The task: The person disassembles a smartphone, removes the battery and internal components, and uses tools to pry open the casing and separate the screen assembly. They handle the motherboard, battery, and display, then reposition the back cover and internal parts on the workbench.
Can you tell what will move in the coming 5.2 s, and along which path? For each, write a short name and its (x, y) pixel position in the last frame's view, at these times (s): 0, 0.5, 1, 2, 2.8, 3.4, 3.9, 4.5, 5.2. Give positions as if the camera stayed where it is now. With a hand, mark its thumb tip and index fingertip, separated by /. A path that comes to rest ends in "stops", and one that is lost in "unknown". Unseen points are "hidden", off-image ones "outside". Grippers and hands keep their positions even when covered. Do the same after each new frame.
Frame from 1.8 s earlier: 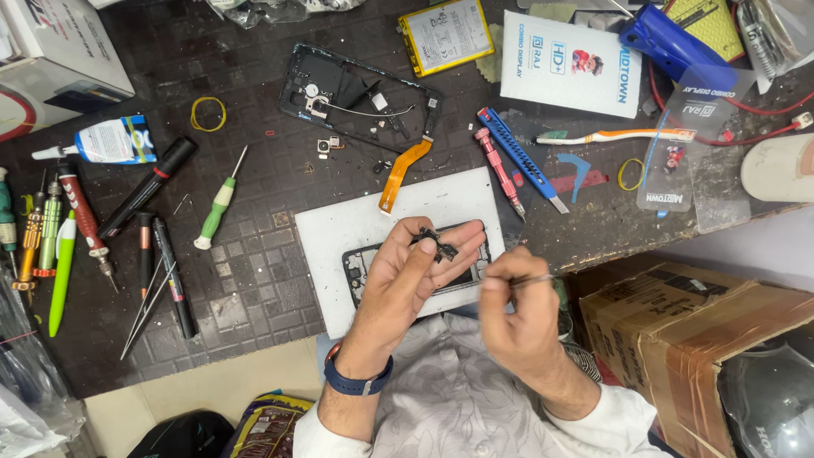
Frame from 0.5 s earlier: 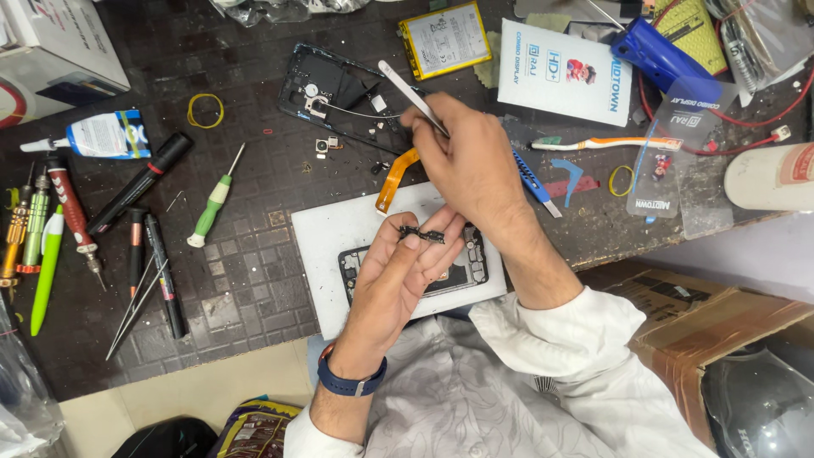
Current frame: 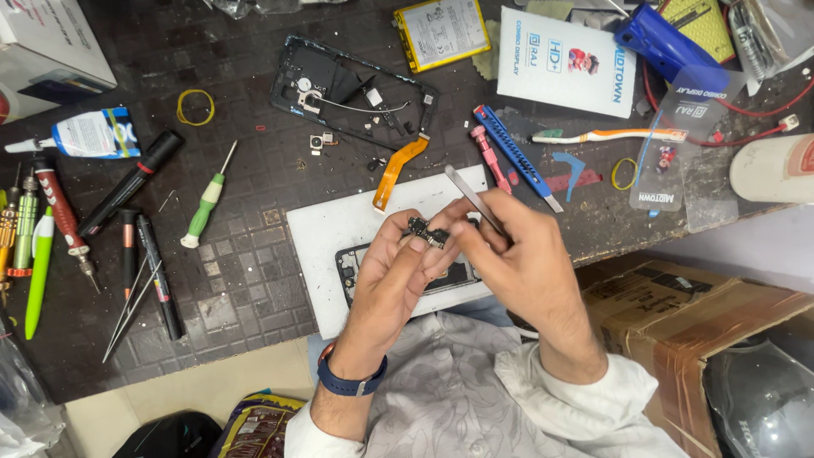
small black circuit board: (427, 232) (431, 234) (432, 241) (428, 258) (417, 261) (358, 262) hidden hidden hidden
silver tweezers: (478, 202) (505, 255) (531, 247) (564, 174) (616, 189) (651, 197) (559, 197) (538, 201) (535, 202)
left hand: (419, 240)/(425, 217) (421, 237)/(439, 214) (427, 244)/(434, 230) (421, 258)/(431, 250) (411, 264)/(421, 254) (364, 269)/(374, 256) (441, 297)/(405, 235) (444, 271)/(431, 266) (434, 279)/(423, 276)
right hand: (462, 229)/(460, 218) (491, 266)/(479, 254) (515, 257)/(501, 236) (608, 176)/(609, 149) (599, 176)/(607, 177) (646, 198)/(658, 193) (536, 207)/(563, 175) (506, 223)/(541, 173) (509, 221)/(539, 169)

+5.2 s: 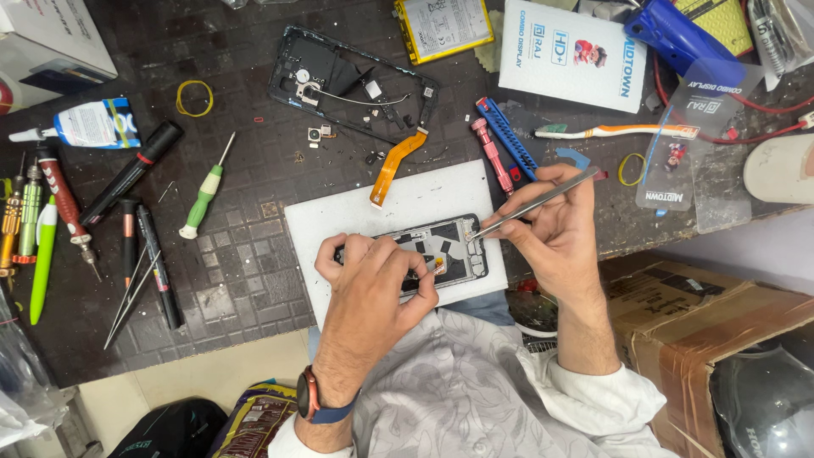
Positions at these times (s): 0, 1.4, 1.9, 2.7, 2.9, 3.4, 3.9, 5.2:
silver tweezers: (534, 204) (544, 205) (534, 200) (529, 188) (529, 189) (526, 196) (547, 187) (485, 85)
left hand: (428, 280)/(417, 276) (466, 292)/(434, 232) (466, 282)/(431, 227) (469, 277)/(434, 222) (466, 268)/(435, 222) (465, 269)/(433, 223) (468, 269)/(434, 227) (380, 215)/(346, 213)
right hand: (506, 222)/(539, 170) (526, 214)/(531, 199) (517, 209)/(517, 197) (515, 196)/(514, 183) (514, 199)/(514, 186) (512, 208)/(517, 195) (528, 192)/(538, 181) (456, 96)/(469, 73)

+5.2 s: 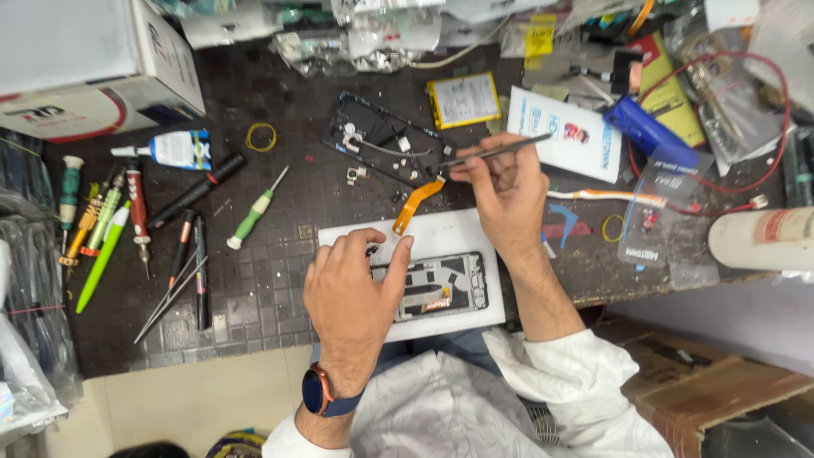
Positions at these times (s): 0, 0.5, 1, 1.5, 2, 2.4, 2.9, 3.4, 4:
small black circuit board: (373, 249) (355, 211) (354, 169) (368, 164) (383, 160) (401, 179) (422, 169) (411, 151) (398, 131)
silver tweezers: (499, 150) (505, 143) (513, 131) (514, 135) (523, 139) (519, 144) (520, 137) (534, 135) (548, 132)
orange flex cable: (415, 201) (417, 178) (419, 148) (414, 159) (416, 165) (420, 175) (387, 147) (409, 151) (409, 151)
left hand: (407, 245)/(378, 242) (383, 204)/(373, 209) (386, 158)/(371, 162) (399, 151)/(385, 149) (391, 159)/(401, 153) (416, 176)/(421, 163) (431, 177)/(429, 161) (404, 148)/(399, 143) (372, 127)/(338, 98)
right hand: (475, 157)/(486, 140) (482, 149)/(495, 135) (493, 135)/(507, 124) (491, 141)/(505, 129) (498, 144)/(513, 130) (493, 148)/(510, 136) (492, 143)/(515, 125) (496, 141)/(522, 128) (523, 137)/(529, 130)

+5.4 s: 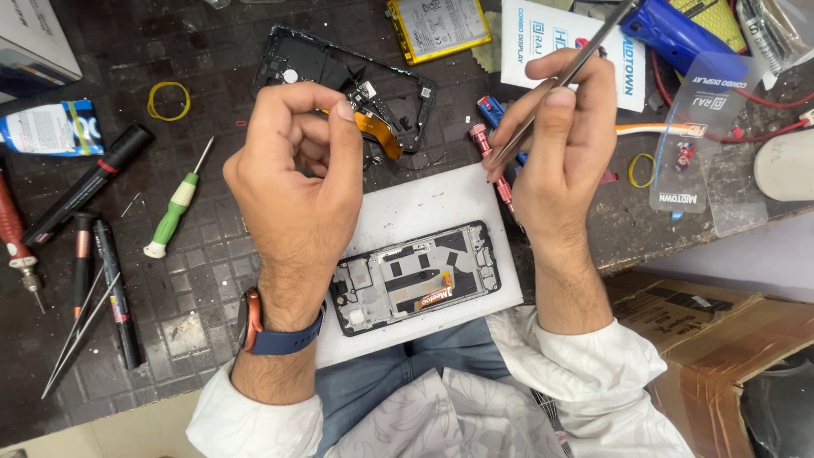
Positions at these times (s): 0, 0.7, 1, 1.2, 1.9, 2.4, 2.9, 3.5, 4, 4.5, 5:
silver tweezers: (560, 84) (565, 83) (569, 74) (577, 66) (569, 64) (572, 74) (580, 65) (573, 58) (612, 158) (554, 185) (553, 195)
phone display assembly: (413, 279) (413, 279) (413, 279) (413, 279) (403, 286) (341, 330) (380, 268) (331, 232) (340, 224) (355, 216) (366, 210)
left hand: (343, 104)/(333, 106) (379, 116)/(369, 120) (406, 205)/(394, 183) (408, 326)/(359, 212) (375, 345)/(290, 261) (350, 384)/(192, 320) (458, 276)/(342, 220) (371, 224)/(309, 195) (348, 202)/(311, 186) (351, 185)/(330, 153) (358, 177)/(346, 147)
right hand: (566, 87)/(538, 84) (569, 87)/(540, 85) (570, 79)/(543, 77) (575, 72)/(546, 73) (565, 71)/(537, 72) (576, 70)/(549, 70) (578, 69)/(551, 69) (574, 65)/(541, 69) (603, 175)/(602, 164) (540, 199)/(556, 180) (547, 202)/(555, 197)

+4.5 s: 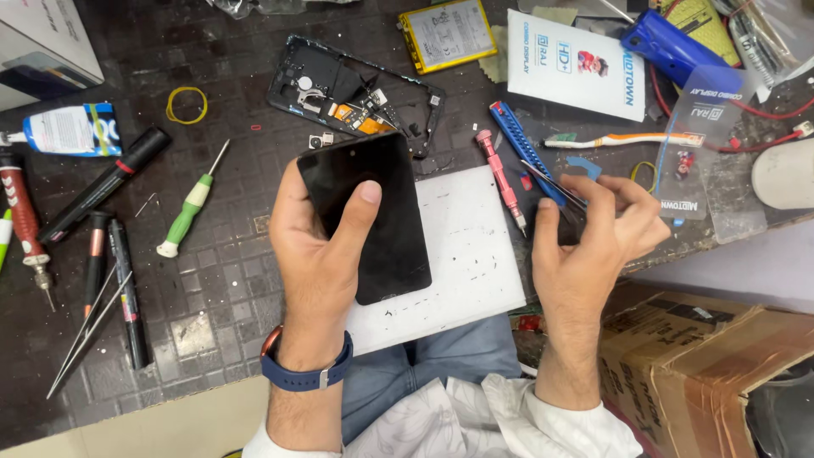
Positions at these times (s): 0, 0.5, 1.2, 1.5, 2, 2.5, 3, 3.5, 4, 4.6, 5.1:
silver tweezers: (560, 190) (555, 203) (607, 228) stops
phone display assembly: (369, 218) (378, 214) (385, 215) (388, 217) (399, 228) (403, 238) (414, 252) (421, 251) (430, 257) stops
blue utility knife: (527, 153) (527, 153) (532, 168) (630, 182) (655, 211) (702, 242) (695, 265) (666, 309) (670, 302) (644, 288) (651, 291)
left hand: (371, 184)/(351, 154) (377, 178)/(366, 150) (382, 178)/(378, 156) (382, 195)/(372, 171) (400, 219)/(383, 191) (343, 205)/(380, 185) (389, 178)/(400, 184) (442, 195)/(414, 178) (447, 196)/(422, 182) stops
right hand: (547, 204)/(562, 186) (553, 207)/(561, 202) (562, 201)/(568, 195) (636, 242)/(651, 219) (648, 250)/(650, 230) (643, 253)/(649, 240) (617, 254)/(641, 243) (613, 247)/(633, 255) (614, 244)/(632, 252) (586, 231)/(606, 219) (585, 224)/(605, 223)

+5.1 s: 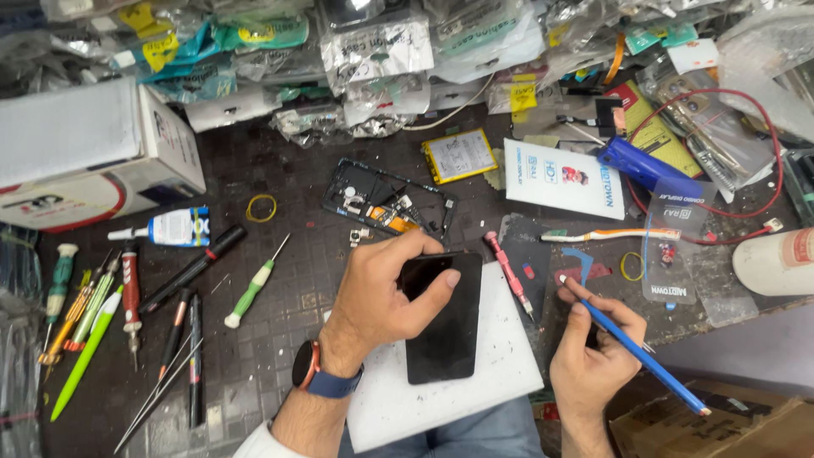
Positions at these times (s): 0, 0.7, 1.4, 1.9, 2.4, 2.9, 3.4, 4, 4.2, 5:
blue utility knife: (642, 356) (650, 348) (652, 353) (609, 261) (614, 262) (613, 264) (614, 249) (618, 264) (615, 261) (574, 235)
left hand: (453, 274)/(436, 261) (452, 269)/(436, 253) (434, 268)/(435, 256) (427, 267)/(430, 257) (434, 282)/(430, 267) (432, 285)/(430, 271) (427, 280)/(424, 268) (427, 281)/(423, 271) (424, 280)/(423, 268) (415, 267)/(416, 255)
right hand: (581, 301)/(597, 299) (576, 300)/(595, 296) (573, 305)/(601, 301) (510, 249)/(520, 238) (511, 259)/(531, 258) (503, 268)/(526, 255) (497, 260)/(510, 251) (495, 264)/(510, 254) (493, 265)/(508, 255) (479, 282)/(489, 269)

